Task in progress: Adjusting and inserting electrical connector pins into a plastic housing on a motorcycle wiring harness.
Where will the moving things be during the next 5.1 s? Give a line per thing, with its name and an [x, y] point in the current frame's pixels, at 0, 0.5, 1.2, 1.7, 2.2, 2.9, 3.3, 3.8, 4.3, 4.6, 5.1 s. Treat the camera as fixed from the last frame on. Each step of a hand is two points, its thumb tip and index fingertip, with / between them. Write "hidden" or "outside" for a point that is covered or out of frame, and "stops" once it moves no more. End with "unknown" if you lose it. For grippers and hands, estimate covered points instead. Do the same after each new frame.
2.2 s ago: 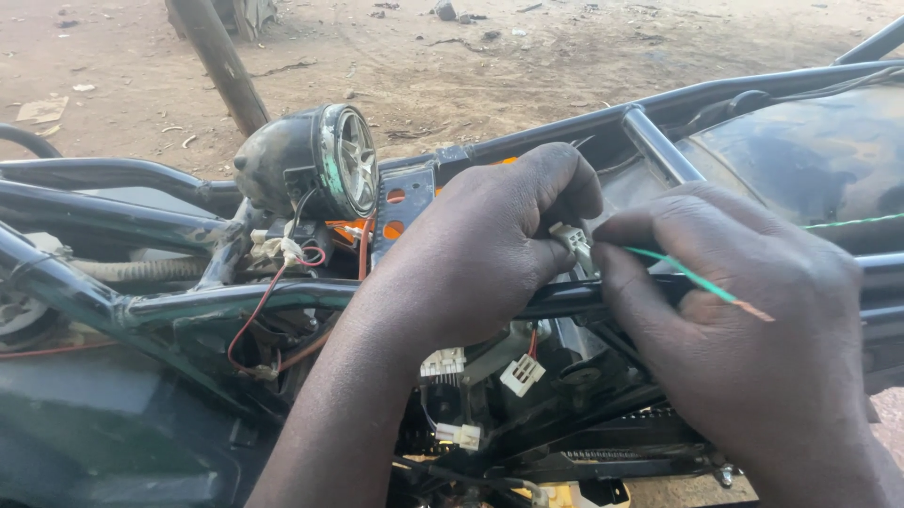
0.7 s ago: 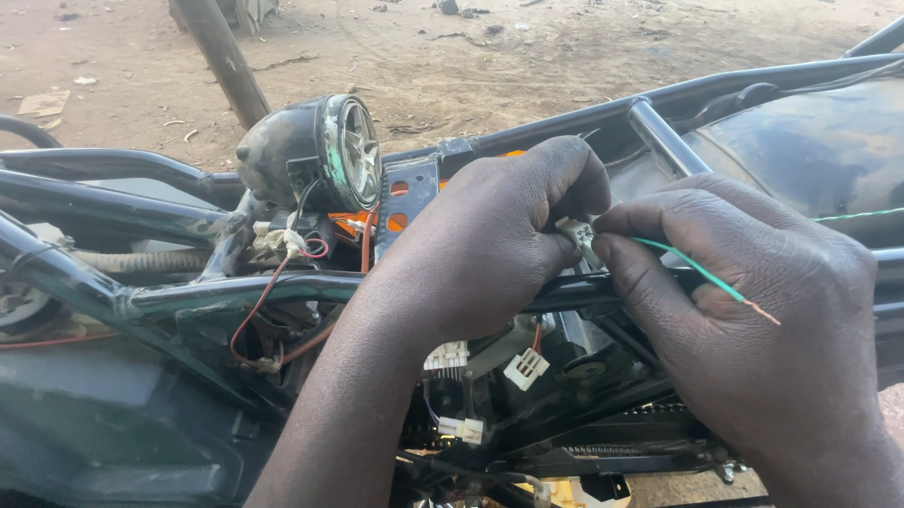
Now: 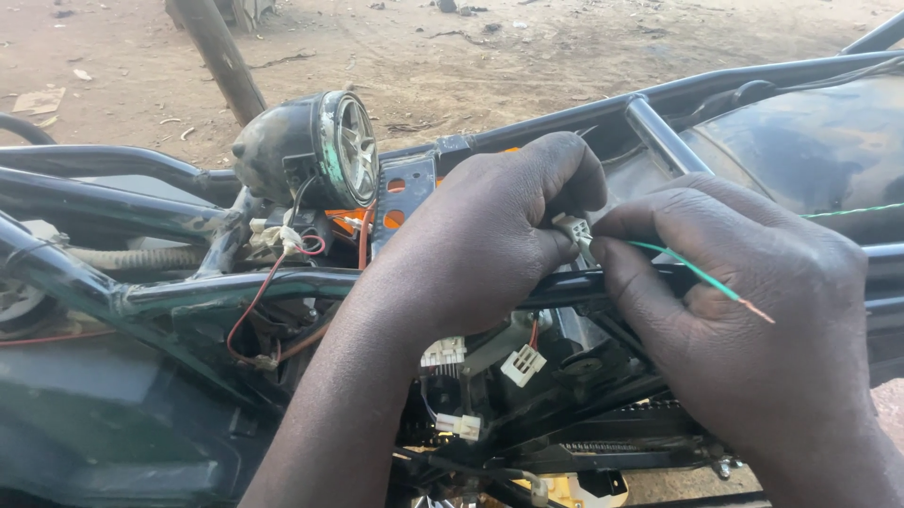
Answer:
short green wire with stripped ends: [692, 268] [684, 267] [686, 263] [669, 261] [662, 261] [732, 263] [733, 268] [799, 283] [664, 431] [676, 425] [703, 438]
small white connector housing: [573, 231] [572, 229] [576, 232] [571, 227] [571, 226] hidden hidden hidden [595, 250] stops
left hand: [571, 247]/[585, 210] [567, 245]/[586, 211] [566, 247]/[585, 214] [564, 243]/[584, 212] [566, 244]/[583, 215] [557, 236]/[576, 245] [585, 189]/[601, 179] [650, 311]/[629, 305] [596, 483]/[587, 502] [619, 494]/outside outside
right hand: [612, 232]/[607, 239] [605, 231]/[607, 234] [614, 227]/[609, 231] [605, 232]/[608, 239] [602, 233]/[612, 248] [629, 222]/[642, 240] [633, 223]/[643, 235] [623, 279]/[628, 307] [603, 461]/[591, 442] [623, 455]/[638, 476] [655, 461]/[643, 458]

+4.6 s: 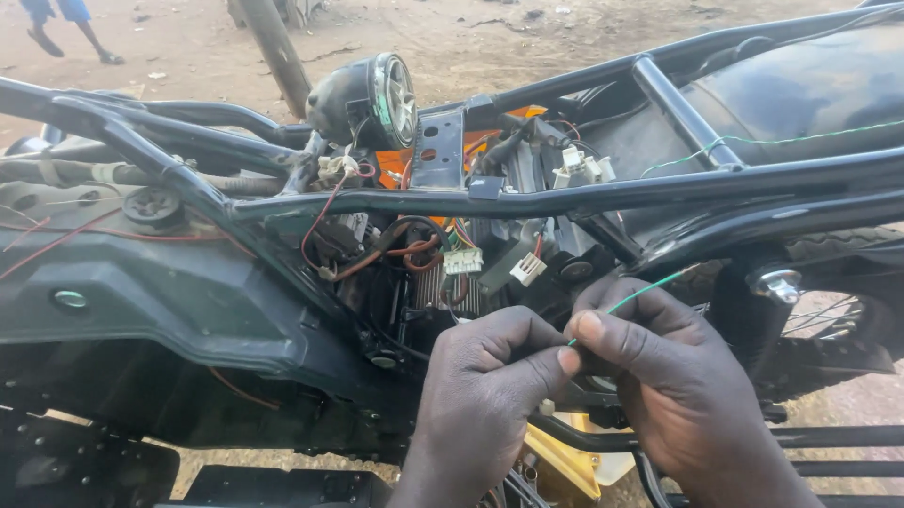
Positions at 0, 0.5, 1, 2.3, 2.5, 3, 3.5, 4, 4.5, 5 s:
short green wire with stripped ends: [627, 298] [643, 299] [660, 303] [656, 312] [655, 312] [645, 316] [721, 287] [670, 316] stops
white connector with red wires: [528, 268] [528, 268] [528, 268] [528, 268] [528, 268] [528, 268] [528, 268] [536, 264] [545, 261] [532, 276]
left hand: [579, 352]/[569, 374] [582, 359]/[569, 381] [596, 366]/[577, 387] [567, 342]/[565, 358] [569, 344]/[565, 362] [547, 347]/[541, 365] [533, 340]/[531, 353] [523, 297]/[529, 237] [543, 278]/[550, 237] [503, 321]/[531, 252]
right hand: [585, 324]/[596, 340] [608, 326]/[600, 325] [618, 318]/[643, 344] [603, 325]/[593, 314] [611, 317]/[599, 327] [598, 338]/[594, 324] [657, 304]/[647, 306] [603, 327]/[596, 324] [595, 323]/[591, 317] [594, 326]/[590, 323]

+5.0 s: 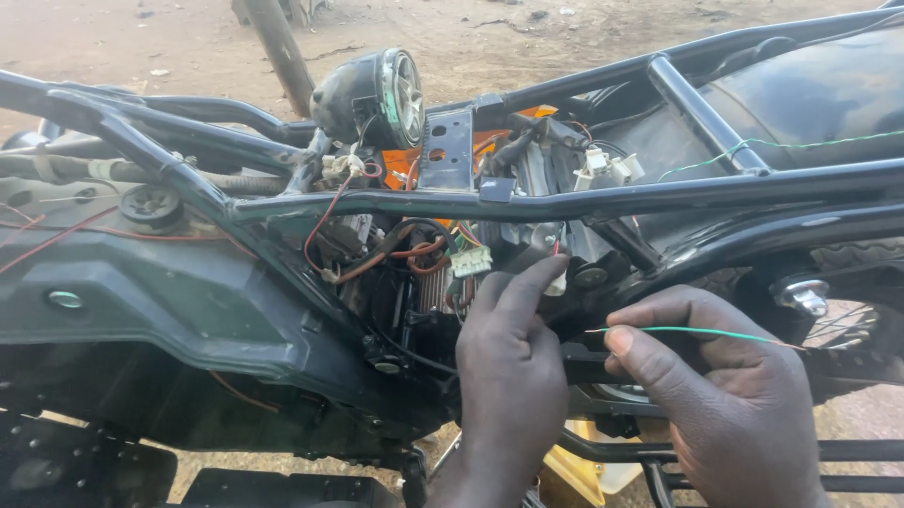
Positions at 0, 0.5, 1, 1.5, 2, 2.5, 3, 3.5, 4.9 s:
short green wire with stripped ends: [695, 330] [676, 339] [646, 358] [621, 365] [619, 370] [583, 292] [572, 309] [564, 309] [553, 309]
wide white multi-pin connector: [470, 261] [459, 259] [444, 250] [457, 246] [471, 243] [495, 244] [496, 247] stops
left hand: [526, 326]/[557, 257] [486, 267]/[489, 239] [456, 270]/[455, 238] [468, 253]/[485, 213] [502, 261]/[504, 238] [520, 253]/[516, 231] [522, 261]/[521, 239] [516, 261]/[520, 236] [513, 263]/[520, 235]
right hand: [619, 333]/[615, 330] [601, 338]/[596, 339] [575, 353]/[575, 357] [558, 361]/[555, 365] [554, 359]/[553, 357] [525, 255]/[529, 252] [523, 272]/[527, 265] [518, 265]/[525, 264] [509, 258]/[518, 267]

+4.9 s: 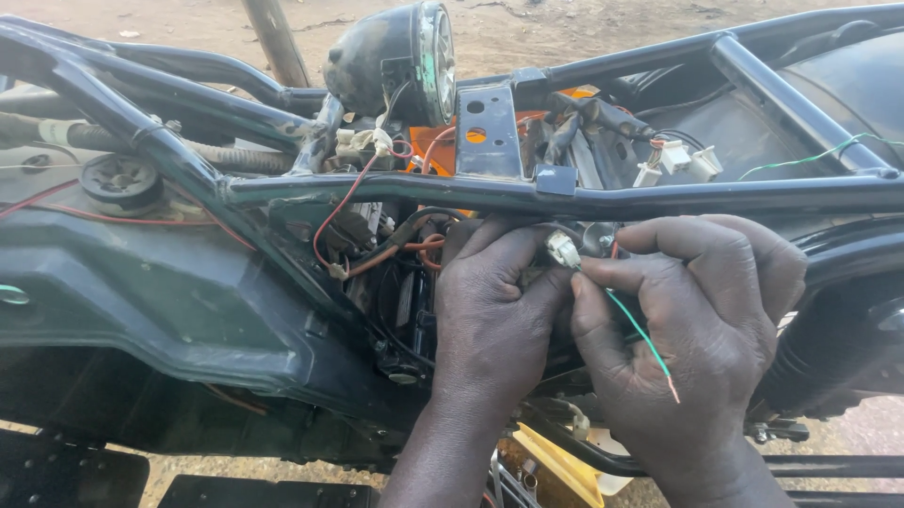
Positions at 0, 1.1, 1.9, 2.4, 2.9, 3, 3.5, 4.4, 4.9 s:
right hand: [580, 263]/[589, 273] [578, 269]/[593, 297] [583, 270]/[593, 289] [586, 278]/[593, 294] [596, 269]/[605, 285] [595, 268]/[605, 285] [579, 267]/[594, 271] [587, 259]/[591, 276] [591, 263]/[600, 281]

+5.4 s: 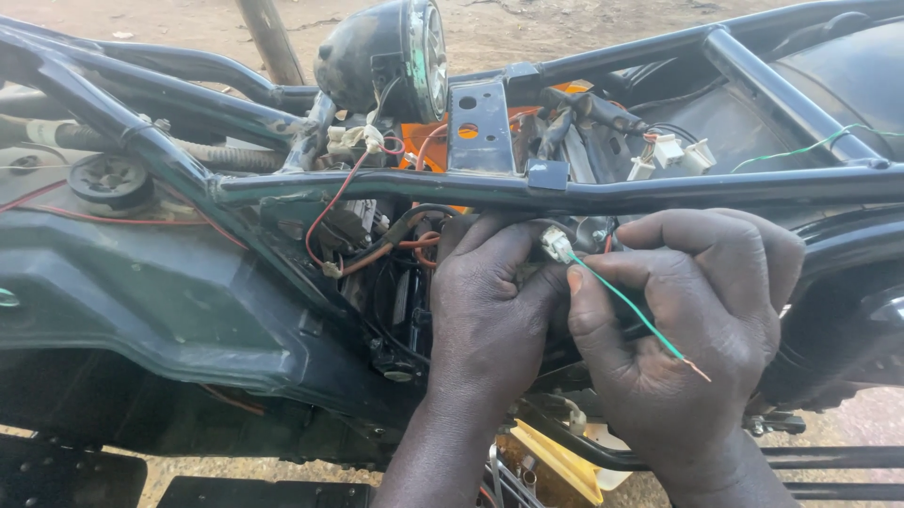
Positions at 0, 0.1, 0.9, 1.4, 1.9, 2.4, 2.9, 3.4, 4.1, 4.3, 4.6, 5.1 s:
short green wire with stripped ends: [637, 310] [635, 307] [629, 310] [651, 316] [657, 319] [636, 307] [627, 303] [651, 308] [623, 303] [626, 307] [630, 307] [647, 319]
right hand: [584, 259]/[594, 273] [584, 258]/[591, 272] [582, 257]/[586, 278] [598, 262]/[608, 278] [598, 263]/[609, 280] [588, 255]/[596, 272] [583, 251]/[587, 264] [603, 262]/[604, 272] [578, 254]/[588, 272] [583, 261]/[585, 257] [582, 258]/[584, 258] [604, 266]/[608, 282]

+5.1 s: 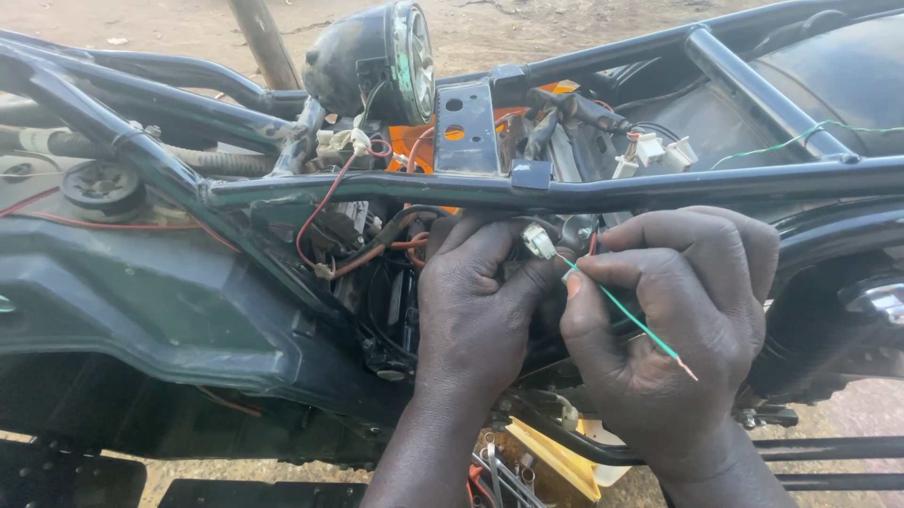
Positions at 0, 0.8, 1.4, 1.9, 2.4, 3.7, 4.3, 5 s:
short green wire with stripped ends: [627, 313] [600, 303] [630, 311] [601, 297] [599, 299] [630, 310] [625, 309] [619, 305]
left hand: [566, 253]/[559, 233] [553, 257]/[555, 239] [561, 260]/[555, 242] [542, 262]/[556, 227] [549, 257]/[553, 243] [561, 252]/[553, 230] [559, 258]/[550, 236] [554, 262]/[550, 235]
right hand: [585, 262]/[589, 277] [562, 261]/[566, 254] [587, 266]/[588, 272] [559, 256]/[570, 272] [559, 263]/[564, 262] [587, 267]/[591, 274] [583, 265]/[588, 275] [576, 264]/[585, 274]

